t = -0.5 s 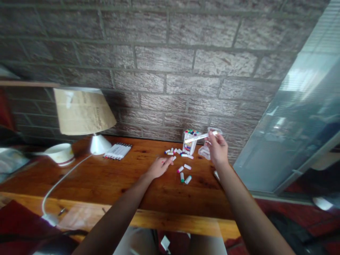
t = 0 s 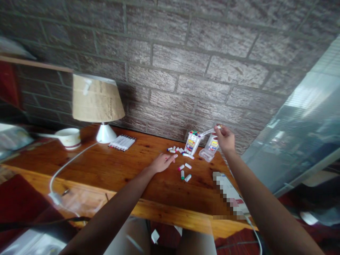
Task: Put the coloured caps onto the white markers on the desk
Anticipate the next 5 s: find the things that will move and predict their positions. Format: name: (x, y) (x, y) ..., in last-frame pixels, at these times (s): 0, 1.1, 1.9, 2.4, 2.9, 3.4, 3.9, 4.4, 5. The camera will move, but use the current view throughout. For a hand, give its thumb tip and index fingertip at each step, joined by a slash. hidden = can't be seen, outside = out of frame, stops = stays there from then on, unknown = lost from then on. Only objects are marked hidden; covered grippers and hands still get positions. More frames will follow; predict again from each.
capped white marker: (208, 132) (197, 138) hidden hidden hidden hidden hidden hidden hidden
clear plastic lid: (206, 154) (206, 154) (206, 154) (206, 154) (204, 154) (207, 144) (202, 130) (200, 130) (197, 131)
right hand: (215, 126)/(215, 126) (202, 134)/(199, 134) (205, 138)/(202, 132) (202, 152)/(205, 145) (205, 158)/(204, 158) (206, 140)/(204, 143) (205, 135)/(205, 134) unknown

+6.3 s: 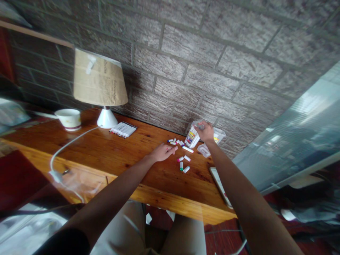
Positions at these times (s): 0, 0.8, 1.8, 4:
clear plastic box full of markers: (193, 137) (197, 135) (198, 131) hidden
empty clear plastic box: (217, 137) (217, 137) (213, 137) (173, 134)
left hand: (177, 148)/(175, 155) (177, 148)/(174, 156) (178, 148)/(174, 156) (175, 143)/(167, 135)
right hand: (195, 126)/(197, 125) (203, 133)/(202, 125) (215, 135)/(217, 127) unknown

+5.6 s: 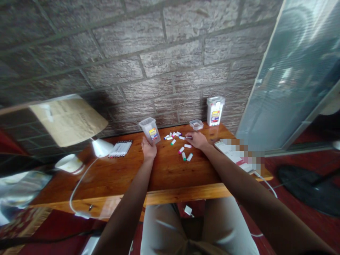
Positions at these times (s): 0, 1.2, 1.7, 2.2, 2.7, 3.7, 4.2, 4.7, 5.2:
empty clear plastic box: (150, 131) (155, 128) (158, 127) stops
left hand: (153, 140)/(144, 135) (157, 141)/(154, 135) (147, 142)/(137, 144) (148, 144)/(137, 144) (147, 143)/(138, 143) (133, 237)/(130, 242) (91, 227)/(84, 231) unknown

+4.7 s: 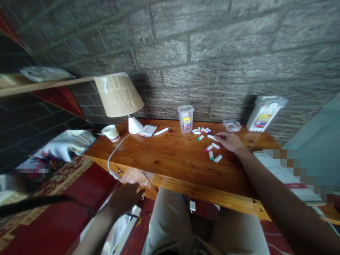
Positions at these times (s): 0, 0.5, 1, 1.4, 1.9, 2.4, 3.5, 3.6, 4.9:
uncapped white marker: (162, 131) (164, 129) (182, 137) (190, 146) (201, 143) (200, 139) (201, 142) (201, 143) (225, 128)
right hand: (215, 137)/(214, 137) (212, 137)/(212, 138) (212, 137)/(212, 139) (213, 138)/(212, 139) (212, 138)/(212, 139) (214, 135)/(212, 134) (210, 140)/(210, 137) (211, 140)/(210, 137) (218, 125)/(223, 132)

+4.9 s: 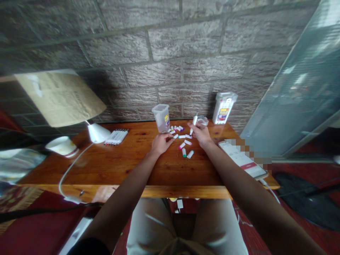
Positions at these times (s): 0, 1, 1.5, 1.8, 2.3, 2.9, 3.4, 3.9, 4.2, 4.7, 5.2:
uncapped white marker: (193, 125) (193, 125) (196, 124) (193, 126) (188, 131) (196, 125) (193, 126) (186, 132) (191, 127) (191, 127) (187, 130)
right hand: (187, 123)/(192, 128) (186, 123)/(191, 130) (186, 121)/(186, 130) (183, 125)/(182, 131) (177, 133)/(177, 133) (185, 123)/(185, 124) (182, 125)/(183, 126) (176, 135)/(176, 133) (180, 127)/(181, 126) (182, 125)/(182, 126) (178, 131)/(177, 130)

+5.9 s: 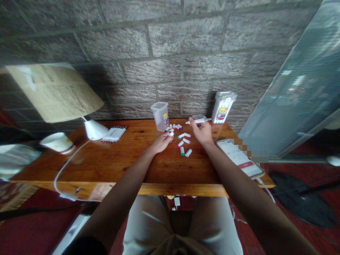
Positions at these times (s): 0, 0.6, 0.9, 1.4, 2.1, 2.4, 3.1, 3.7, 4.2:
uncapped white marker: (198, 121) (193, 123) (194, 115) (190, 124) (184, 128) (195, 122) (193, 122) stops
right hand: (190, 118)/(190, 124) (188, 120)/(194, 111) (185, 121)/(190, 113) (181, 124)/(179, 126) (175, 131)/(174, 133) (186, 121)/(184, 124) (185, 121)/(183, 122) (184, 121)/(183, 125) (184, 122)/(183, 126)

